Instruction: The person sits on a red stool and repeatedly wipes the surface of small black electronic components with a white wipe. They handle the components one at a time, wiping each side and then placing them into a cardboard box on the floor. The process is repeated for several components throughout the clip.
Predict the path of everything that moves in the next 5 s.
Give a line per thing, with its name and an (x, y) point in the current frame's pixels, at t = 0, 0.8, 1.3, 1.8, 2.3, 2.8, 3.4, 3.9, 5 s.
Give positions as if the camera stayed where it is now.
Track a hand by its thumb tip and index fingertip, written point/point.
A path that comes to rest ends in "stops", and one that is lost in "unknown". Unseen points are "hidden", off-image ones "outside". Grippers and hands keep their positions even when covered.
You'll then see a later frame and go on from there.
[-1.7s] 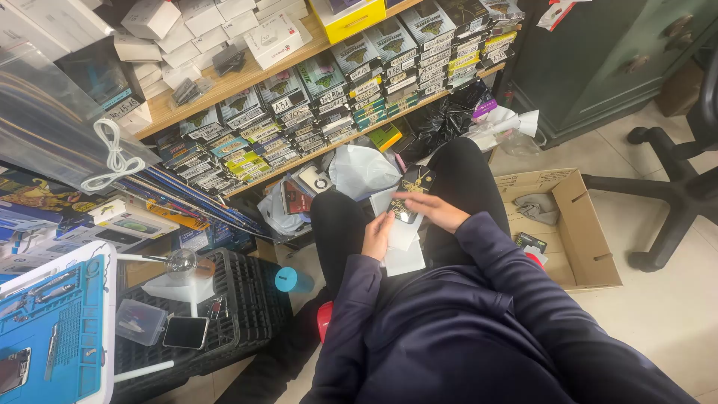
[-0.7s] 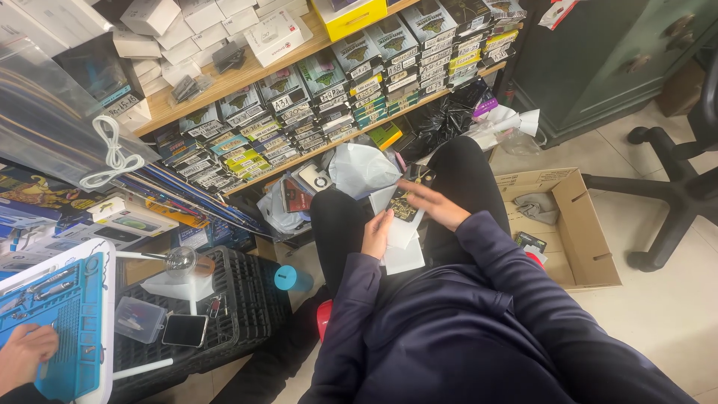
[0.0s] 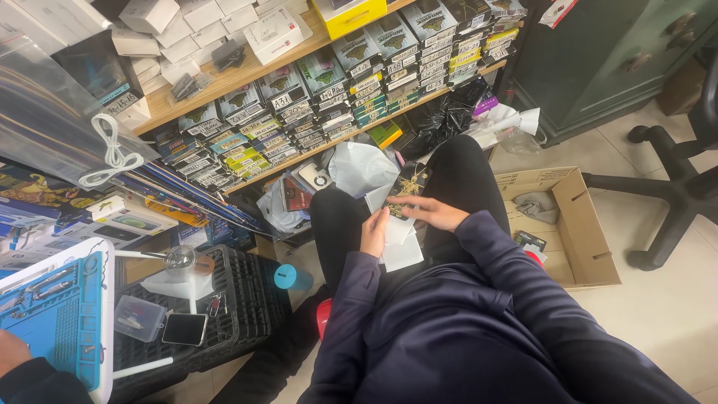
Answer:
right hand: (401, 209)/(389, 200) (404, 204)/(391, 199) (398, 213)/(387, 208) (417, 183)/(421, 161) (408, 188)/(404, 168) (404, 205)/(389, 200) (401, 209)/(390, 206) (403, 205)/(391, 196) (398, 208)/(390, 213)

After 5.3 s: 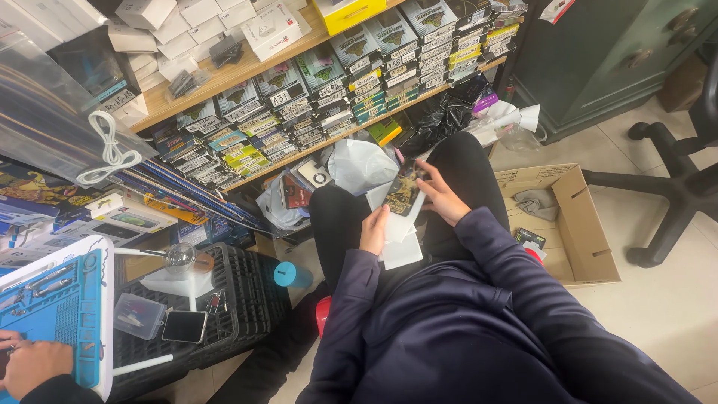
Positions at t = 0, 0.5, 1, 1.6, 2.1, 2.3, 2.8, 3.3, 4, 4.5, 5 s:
right hand: (416, 180)/(416, 160) (399, 211)/(387, 204) (404, 189)/(397, 174) (411, 182)/(413, 160) (415, 183)/(415, 162) (410, 187)/(405, 167) (401, 198)/(389, 198) (400, 203)/(389, 193) (400, 203)/(388, 193) (417, 181)/(425, 155) (417, 179)/(413, 178)

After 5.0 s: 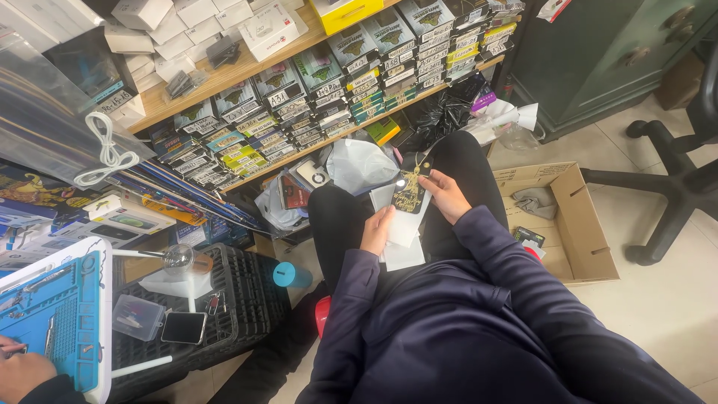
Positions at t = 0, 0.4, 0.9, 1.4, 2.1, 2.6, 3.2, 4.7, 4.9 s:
black screen protector with gold figure print: (412, 185) (402, 199) (419, 172) (412, 177) (408, 186) (402, 190) hidden hidden hidden
left hand: (399, 207)/(404, 207) (393, 208)/(397, 202) (389, 207)/(396, 212) (388, 204)/(396, 213) (399, 209)/(400, 213) (394, 208)/(396, 213) (388, 204)/(397, 210) (386, 210)/(399, 212) (385, 210)/(398, 213)
right hand: (416, 178)/(412, 177) (403, 192)/(405, 199) (427, 169)/(426, 168) (418, 178)/(415, 171) (412, 193)/(413, 163) (410, 197)/(405, 180) (408, 195)/(404, 185) (541, 261)/(538, 254) (534, 263)/(543, 252)

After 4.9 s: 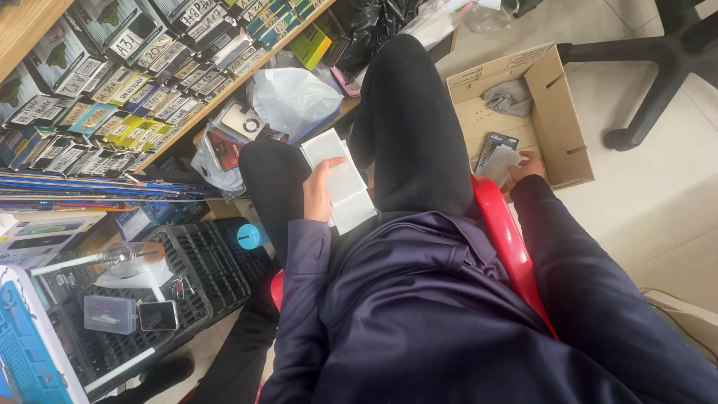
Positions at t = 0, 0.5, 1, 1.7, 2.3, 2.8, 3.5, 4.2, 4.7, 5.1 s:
stack of white paper sleeves: (340, 182) (343, 181) (342, 164) (347, 168) (344, 164) (350, 167) (351, 166) (347, 167) (348, 177) (346, 177)
black screen protector with gold emblem: hidden hidden hidden hidden hidden hidden (353, 108) (370, 92) (355, 121) (349, 130)
left hand: (326, 161)/(345, 160) (337, 168)/(343, 155) (342, 153)/(342, 140) (344, 159)/(332, 139) (341, 156)/(343, 151) (353, 162)/(355, 159) (351, 160)/(353, 164) (342, 156)/(347, 162) stops
right hand: (511, 167)/(520, 153) (525, 117)/(530, 106) (349, 104)/(347, 99) (351, 131)/(348, 112) (350, 124)/(345, 109) (357, 107)/(354, 118) (354, 102)/(356, 114) (378, 76)/(382, 90) (351, 102)/(356, 112) (347, 112)/(338, 83)

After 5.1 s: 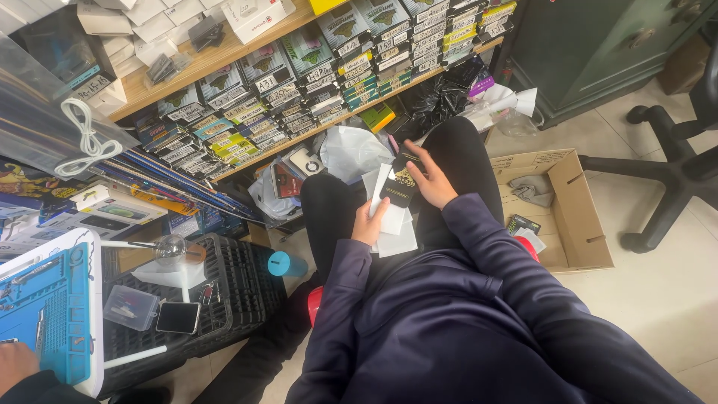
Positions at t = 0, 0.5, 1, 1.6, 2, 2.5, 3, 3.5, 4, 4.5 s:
black screen protector with gold emblem: (403, 178) (397, 179) (397, 176) (396, 176) (395, 177) (396, 179) (395, 179) (393, 174) stops
left hand: (390, 199)/(391, 210) (385, 198)/(386, 208) (385, 197)/(387, 205) (384, 197)/(386, 206) (384, 196)/(386, 204) (385, 195)/(387, 205) (386, 194)/(386, 205) (381, 197)/(382, 207) stops
right hand: (406, 162)/(403, 141) (397, 173)/(390, 155) (390, 194)/(377, 190) (388, 191)/(375, 190) (396, 176)/(388, 166) (406, 168)/(409, 146) (404, 169)/(401, 151) (393, 178)/(378, 180) (386, 194)/(372, 192) (408, 165)/(406, 148)

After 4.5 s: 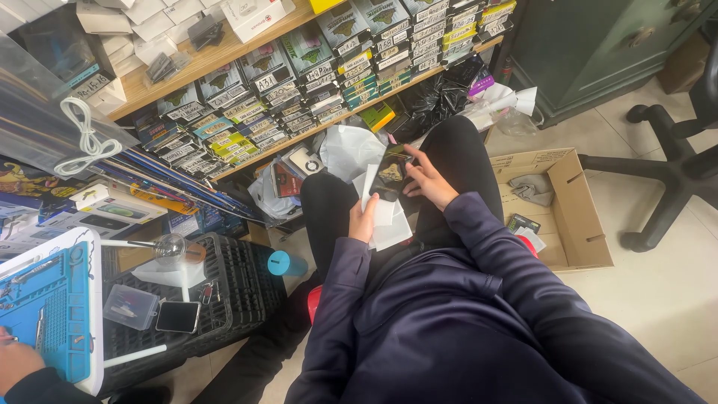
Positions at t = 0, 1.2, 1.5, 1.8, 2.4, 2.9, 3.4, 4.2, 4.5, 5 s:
right hand: (408, 164)/(406, 146) (391, 185)/(378, 181) (396, 176)/(389, 162) (391, 187)/(378, 182) (390, 188)/(378, 185) (386, 198)/(375, 192) (396, 179)/(391, 161) (390, 200)/(377, 193) (400, 173)/(398, 151) (394, 183)/(383, 171)

